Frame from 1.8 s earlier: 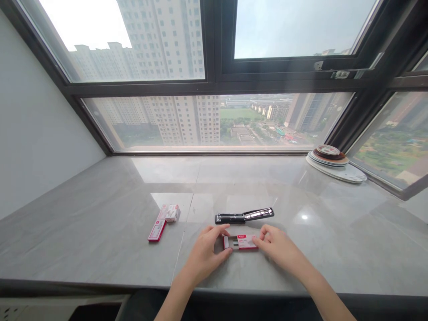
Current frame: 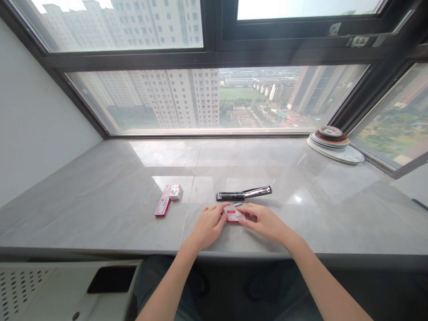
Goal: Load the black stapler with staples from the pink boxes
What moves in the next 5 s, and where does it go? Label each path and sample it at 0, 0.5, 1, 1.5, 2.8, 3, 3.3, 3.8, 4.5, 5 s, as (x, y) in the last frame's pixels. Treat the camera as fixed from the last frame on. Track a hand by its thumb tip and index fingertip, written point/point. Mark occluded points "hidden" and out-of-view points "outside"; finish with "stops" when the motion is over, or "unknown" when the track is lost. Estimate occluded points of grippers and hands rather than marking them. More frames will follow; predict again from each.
black stapler: (243, 194) (243, 194) (241, 193) (241, 193) (245, 195) (246, 196) (228, 195) (249, 197) (237, 207) (237, 207)
pink staple box: (163, 207) (163, 207) (163, 207) (163, 207) (163, 207) (163, 207) (163, 207) (163, 207) (163, 207) (180, 215)
silver strip of staples: (237, 204) (235, 203) (227, 194) (225, 196) hidden hidden hidden hidden hidden hidden
left hand: (227, 213)/(234, 206) (218, 203)/(217, 196) (225, 198)/(227, 195) (226, 200)/(226, 196) (228, 203)/(227, 196) (229, 203)/(229, 197) (229, 203)/(228, 198) (224, 219)/(247, 218) (227, 221)/(228, 198) (183, 217)/(179, 202)
right hand: (243, 217)/(238, 211) (237, 203)/(236, 204) (230, 195)/(227, 193) (230, 195)/(227, 196) (257, 197)/(257, 199) (261, 190)/(259, 186) (230, 197)/(228, 194) (245, 191)/(246, 192) (236, 202)/(237, 198) (237, 202)/(238, 198)

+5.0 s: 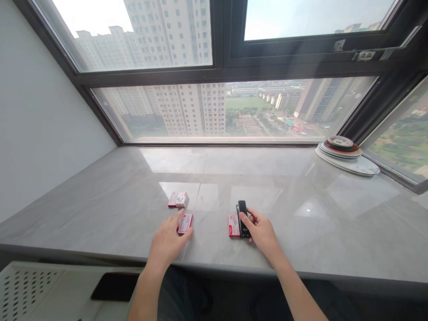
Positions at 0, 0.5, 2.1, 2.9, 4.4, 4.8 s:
black stapler: (243, 218) (244, 219) (244, 222) (244, 222) (243, 223) (270, 216)
pink staple box: (185, 224) (219, 223) (235, 229) hidden hidden hidden
pink staple box: (173, 201) (173, 201) (181, 225) (235, 229) (234, 228) (263, 223)
small white patterned box: (182, 200) (182, 200) (182, 200) (188, 197) (231, 210) (256, 205)
left hand: (188, 227)/(185, 211) (227, 234)/(216, 222) (182, 231)/(181, 216) (194, 199)/(193, 198) (231, 218)/(230, 213) (259, 216)/(256, 210)
right hand: (243, 214)/(244, 209) (243, 214)/(244, 210) (244, 217)/(245, 214) (252, 234)/(259, 217) (239, 244)/(237, 221) (271, 238)/(264, 225)

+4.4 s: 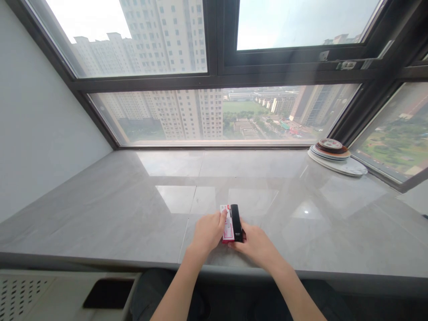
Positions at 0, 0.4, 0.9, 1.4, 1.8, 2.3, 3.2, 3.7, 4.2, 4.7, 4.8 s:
black stapler: (237, 223) (263, 216) (311, 209) stops
pink staple box: (228, 228) (256, 222) (306, 217) stops
small white patterned box: (225, 210) (250, 205) (293, 198) stops
left hand: (225, 219)/(225, 214) (253, 216)/(250, 211) (304, 205)/(300, 204) (224, 220)/(226, 227) (211, 227)/(206, 212) (211, 227)/(206, 211) (210, 227)/(206, 211) (219, 221)/(217, 204) (225, 224)/(220, 206) (231, 227)/(222, 207) (230, 226)/(222, 207)
right hand: (233, 243)/(231, 221) (263, 237)/(257, 224) (310, 229)/(303, 218) (268, 234)/(262, 217) (250, 231)/(249, 212) stops

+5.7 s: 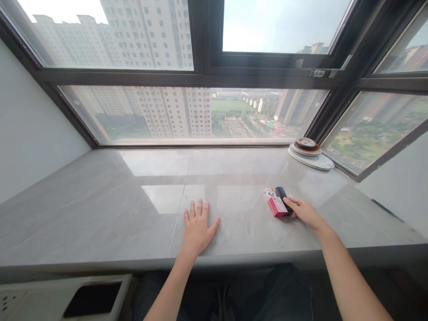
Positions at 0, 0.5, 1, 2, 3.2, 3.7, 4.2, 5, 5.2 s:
black stapler: (284, 202) (223, 204) (239, 209) (238, 208) (217, 210) (236, 208) stops
pink staple box: hidden hidden hidden (210, 215) hidden (224, 224) (226, 223) (216, 223) (217, 223)
pink staple box: (278, 206) (216, 210) (215, 208) (191, 203) stops
small white patterned box: (270, 193) (215, 196) (212, 194) stops
left hand: (217, 219)/(210, 203) (209, 213)/(206, 202) (221, 211)/(208, 198) (184, 219)/(175, 211) (222, 233)/(221, 217) (218, 232)/(220, 220) (219, 231)/(218, 222) (220, 231)/(220, 215) (217, 230)/(219, 221)
right hand: (284, 199)/(282, 200) (225, 203)/(224, 202) (242, 208)/(241, 207) (240, 207)/(240, 206) (212, 212)/(214, 205) (263, 204)/(258, 205) (232, 220)/(235, 227) (217, 210)/(218, 209) (217, 211)/(216, 211)

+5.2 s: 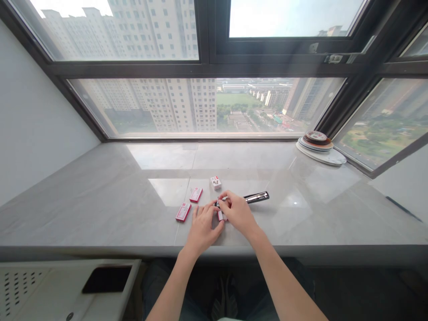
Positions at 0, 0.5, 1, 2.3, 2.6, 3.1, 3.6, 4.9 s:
black stapler: (245, 199) (245, 199) (245, 199) (225, 201) (230, 201) (231, 203) (233, 205) (179, 200)
pink staple box: (221, 215) (226, 215) (229, 214) (230, 215) (213, 220) (194, 212) (202, 209) hidden
small white patterned box: (216, 183) (216, 183) (216, 183) (216, 183) (216, 183) (216, 183) (216, 183) (173, 189)
left hand: (222, 221)/(223, 213) (221, 221)/(221, 212) (222, 213)/(222, 220) (232, 223)/(231, 211) (216, 224)/(213, 221) (201, 214)/(193, 211) (205, 210)/(202, 192) (172, 200)/(177, 191)
right hand: (221, 202)/(220, 203) (236, 213)/(236, 215) (241, 213)/(243, 219) (224, 203)/(224, 198) (230, 201)/(229, 197) (231, 203)/(232, 198) (232, 203)/(233, 200) (180, 195)/(178, 194)

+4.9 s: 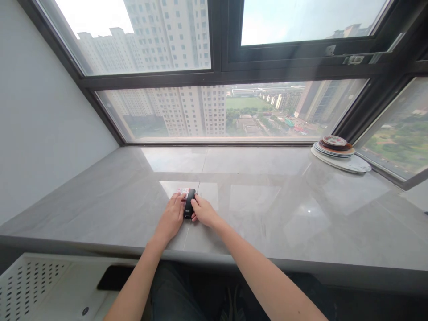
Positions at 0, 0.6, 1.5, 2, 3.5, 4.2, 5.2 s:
black stapler: (190, 204) (188, 201) (188, 201) (188, 201) (188, 201) (188, 201) (195, 195)
left hand: (183, 204)/(188, 195) (178, 201)/(180, 189) (230, 216)/(229, 201) (230, 214)/(230, 201) (232, 215)/(231, 198) (232, 214)/(229, 197) (230, 223)/(237, 214)
right hand: (190, 199)/(189, 198) (201, 197)/(202, 191) (241, 217)/(242, 202) (238, 218)/(242, 201) (237, 217)/(241, 201) (238, 216)/(242, 200) (195, 197)/(195, 187)

